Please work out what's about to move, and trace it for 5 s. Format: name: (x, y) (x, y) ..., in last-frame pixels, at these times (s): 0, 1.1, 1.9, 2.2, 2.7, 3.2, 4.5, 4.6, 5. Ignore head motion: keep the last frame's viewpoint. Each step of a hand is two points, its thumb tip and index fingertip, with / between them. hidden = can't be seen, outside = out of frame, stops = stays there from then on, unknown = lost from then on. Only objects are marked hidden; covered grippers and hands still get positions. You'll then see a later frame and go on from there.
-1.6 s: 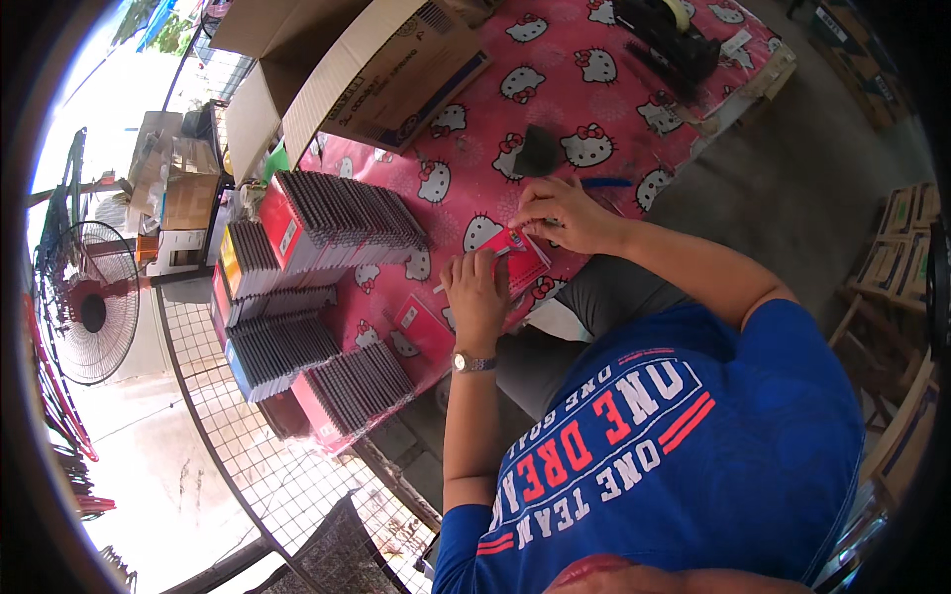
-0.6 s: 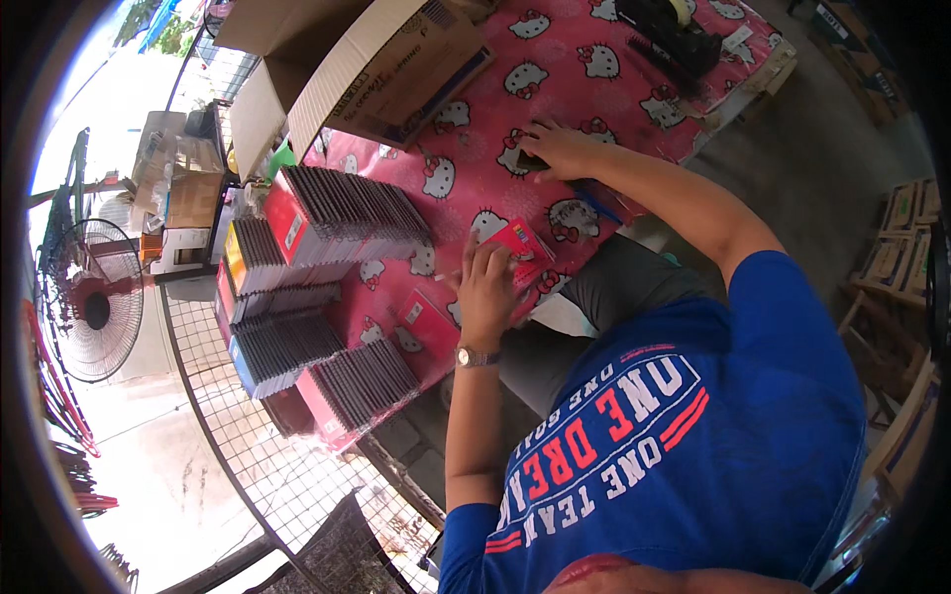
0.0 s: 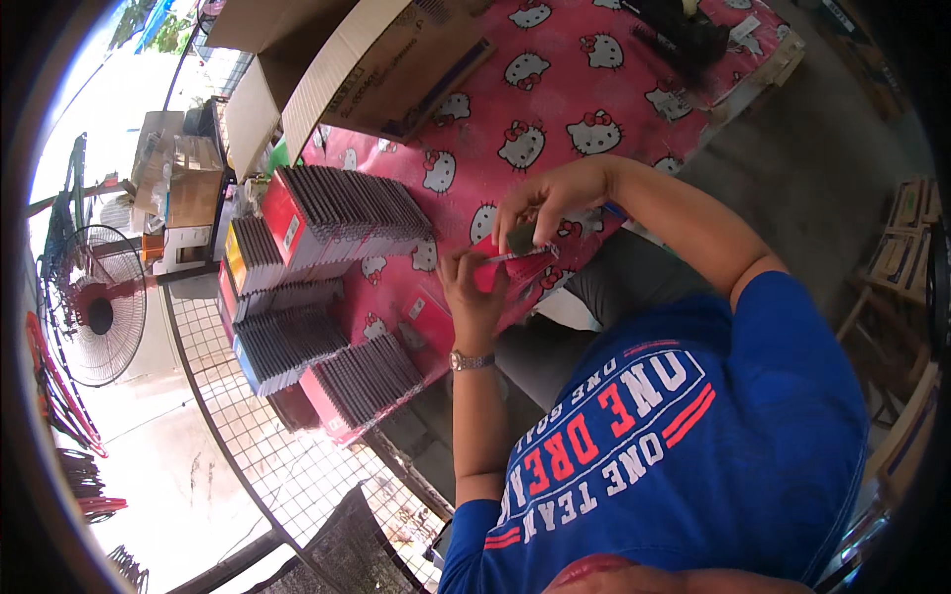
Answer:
dark flat stone block: (520, 238) (510, 203) (552, 143) (552, 143) (552, 143) (552, 143) (552, 143) (552, 143) (547, 136)
blue-handled pliers: (609, 211) hidden (514, 286) (553, 243) (600, 196) stops
small red notebook: (513, 264) (507, 252) (505, 233) (445, 278) (433, 319) stops
small red notebook: hidden hidden hidden (505, 259) (513, 254) (519, 264) (522, 264) (522, 261) (525, 255)
left hand: (501, 268)/(487, 254) (490, 264)/(479, 252) (484, 270)/(482, 267) (428, 305)/(424, 293) (515, 276)/(505, 255) (491, 265)/(484, 249) (510, 264)/(503, 249) (513, 264)/(507, 248) (516, 270)/(510, 261)
right hand: (541, 253)/(512, 251) (527, 232)/(505, 221) (533, 299)/(504, 266) (563, 271)/(540, 239) (633, 73)/(634, 65) (523, 223)/(521, 181) (531, 263)/(511, 240) (529, 261)/(516, 237) (519, 201)/(510, 176)

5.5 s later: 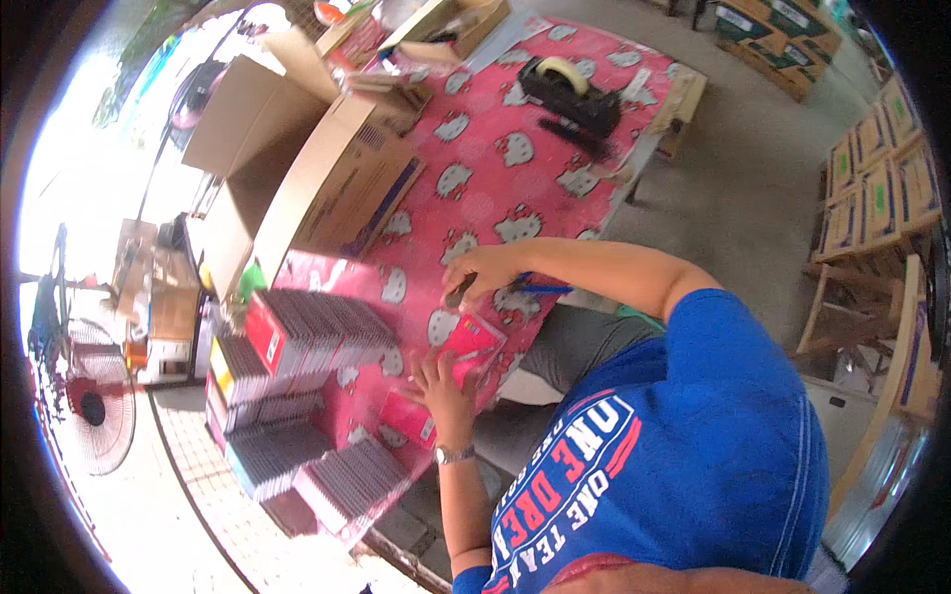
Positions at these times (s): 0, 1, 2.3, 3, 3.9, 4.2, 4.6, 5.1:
dark flat stone block: (461, 288) (463, 321) (466, 249) (462, 274) (471, 249) stops
blue-handled pliers: (532, 287) (532, 287) (532, 287) (532, 287) (503, 321) (447, 380) (445, 381) (512, 287)
small red notebook: (471, 345) (466, 353) (461, 367) (463, 349) (449, 355) (448, 339) (434, 349) (405, 409)
left hand: (467, 368)/(455, 357) (464, 361)/(447, 349) (450, 355)/(439, 350) (454, 361)/(443, 353) (432, 360)/(429, 359) (436, 366)/(430, 363) (433, 379)/(428, 376) (422, 417)/(405, 419)
right hand: (478, 307)/(455, 293) (477, 349)/(456, 350) (446, 355)/(442, 343) (485, 283)/(468, 270) (518, 329)/(502, 295) (472, 384)/(448, 360) (472, 393)/(458, 378) (549, 164)/(557, 152)

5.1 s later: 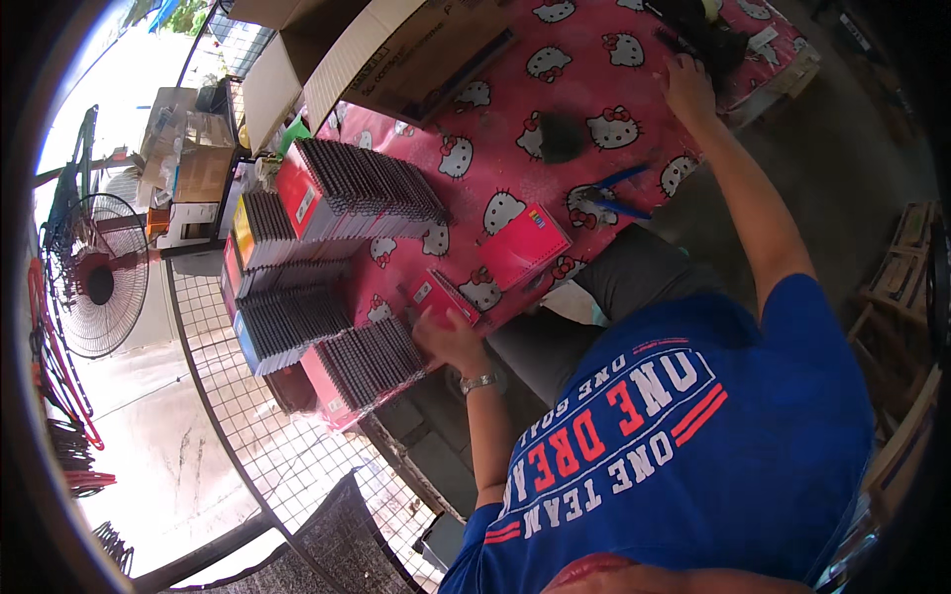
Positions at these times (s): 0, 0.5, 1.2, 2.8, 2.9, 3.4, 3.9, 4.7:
dark flat stone block: (560, 137) (560, 137) (560, 137) (539, 223) (527, 217) (514, 220) (520, 209) (556, 142)
blue-handled pliers: (611, 195) (611, 195) (611, 195) (611, 195) (611, 195) (611, 195) (611, 195) (511, 281)
small red notebook: (523, 247) (522, 245) (530, 247) (530, 253) (525, 252) (525, 248) (528, 246) (502, 226)
left hand: (455, 311)/(436, 311) (535, 274)/(535, 257) (519, 251)/(514, 240) (516, 257)/(501, 242) (507, 262)/(491, 245) (505, 254)/(495, 240) (502, 252)/(492, 240) (484, 257)/(473, 251)
right hand: (651, 78)/(662, 68) (666, 54)/(659, 41) (545, 226)/(534, 223) (550, 236)/(526, 231) (547, 236)/(521, 233) (532, 233)/(503, 233) (533, 215)/(509, 204) (539, 286)/(511, 248)

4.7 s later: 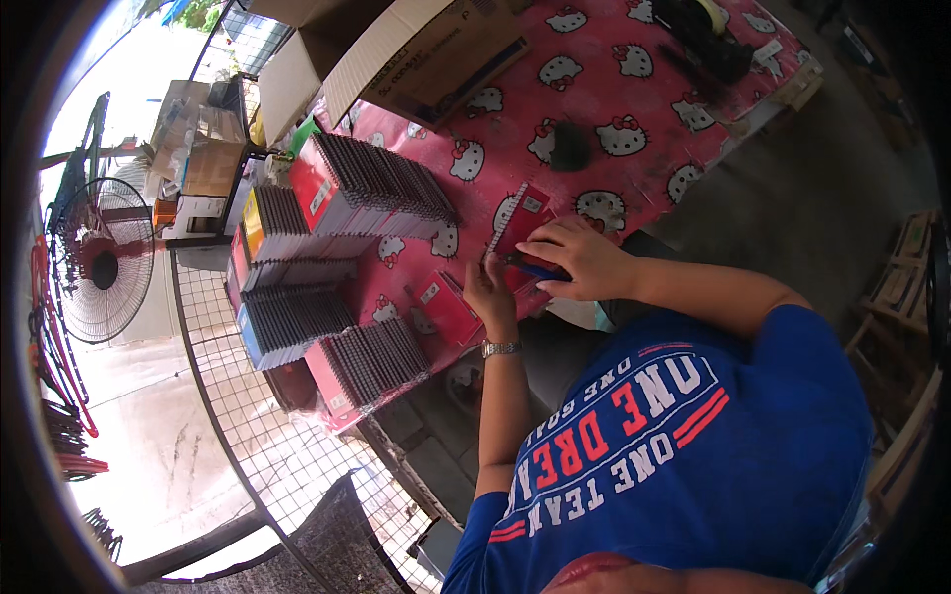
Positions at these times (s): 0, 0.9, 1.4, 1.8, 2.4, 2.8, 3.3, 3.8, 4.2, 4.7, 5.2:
dark flat stone block: (569, 146) (569, 146) (569, 146) (569, 146) (569, 146) (569, 146) (569, 146) (569, 146) (569, 146) (551, 227) (541, 218)
blue-handled pliers: (532, 269) (644, 182) (651, 177) stops
small red notebook: (516, 226) (448, 314) stops
left hand: (494, 257)/(483, 250) (418, 305)/(412, 292) (554, 273)/(550, 253) (545, 281)/(549, 260) (528, 264)/(526, 255) (528, 260)/(524, 252) (534, 249)/(524, 237) (543, 249)/(535, 229) (545, 259)/(536, 243) (541, 269)/(528, 253) (514, 267)/(502, 251)
right hand: (548, 287)/(523, 248) (627, 206)/(619, 182) (678, 73)/(673, 58) (582, 190)/(570, 174) (569, 215)/(554, 201) (571, 225)/(554, 215) (565, 232)/(540, 231) (556, 231)/(544, 218) (557, 205)/(540, 182) (572, 247)/(546, 246) (552, 243)/(518, 238)

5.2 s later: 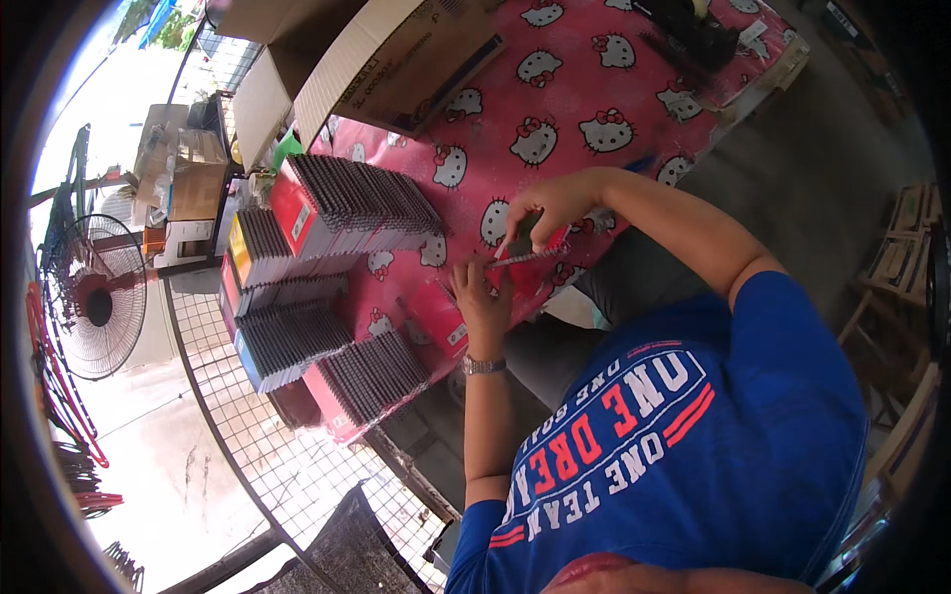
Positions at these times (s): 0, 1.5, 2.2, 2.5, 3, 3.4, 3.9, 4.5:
dark flat stone block: (526, 226) (563, 132) stops
blue-handled pliers: (636, 166) (556, 286) (513, 289) (610, 194) (617, 191) stops
small red notebook: (522, 266) (517, 246) (500, 248) (444, 320) stops
small red notebook: hidden hidden (530, 250) (530, 250) (527, 255) (527, 256) (530, 260) (503, 263)
left hand: (504, 272)/(490, 258) (482, 265)/(479, 263) (474, 291)/(470, 284) (441, 350)/(428, 350) (545, 281)/(538, 260) (500, 268)/(491, 249) (524, 265)/(518, 251) (531, 261)/(524, 248)
right hand: (540, 248)/(505, 245) (565, 285)/(545, 249) (529, 301)/(520, 284) (609, 199)/(601, 174) (662, 53)/(657, 36) (573, 201)/(557, 179) (541, 246)/(525, 242) (544, 252)/(533, 240)

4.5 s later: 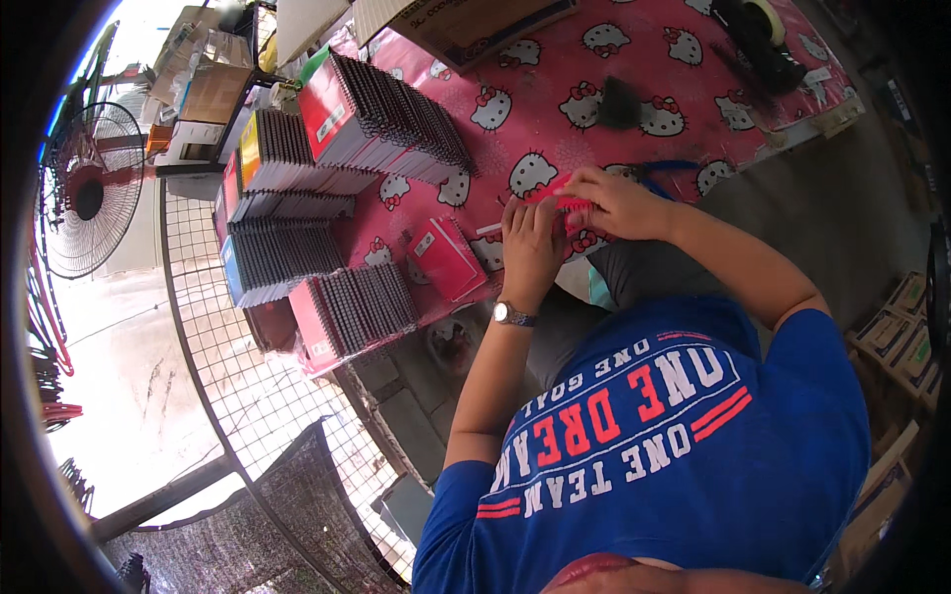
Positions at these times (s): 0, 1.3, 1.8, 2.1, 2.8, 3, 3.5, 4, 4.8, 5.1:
dark flat stone block: (618, 104) (584, 213) (560, 181) (546, 198) (612, 111) stops
blue-handled pliers: (655, 175) hidden hidden hidden (603, 232) (555, 243) (556, 250) (608, 214) (687, 174) (687, 174)
small red notebook: (556, 205) (561, 223) (554, 219) (553, 219) (546, 204) (544, 192) (545, 193) (482, 223) (448, 264) (448, 264)
left hand: (558, 221)/(555, 205) (565, 232)/(547, 206) (532, 225)/(520, 204) (526, 222)/(519, 204) (513, 213)/(506, 208) (508, 222)/(503, 215) (507, 225)/(511, 222) (456, 244)/(452, 236) (556, 241)/(557, 224) (541, 220)/(539, 200)
right hand: (576, 214)/(568, 200) (597, 221)/(567, 210) (569, 214)/(541, 198) (562, 215)/(529, 203) (599, 247)/(587, 200) (560, 262)/(539, 218) (559, 262)/(537, 229) (599, 237)/(581, 194) (710, 70)/(705, 53) (593, 189)/(580, 180)

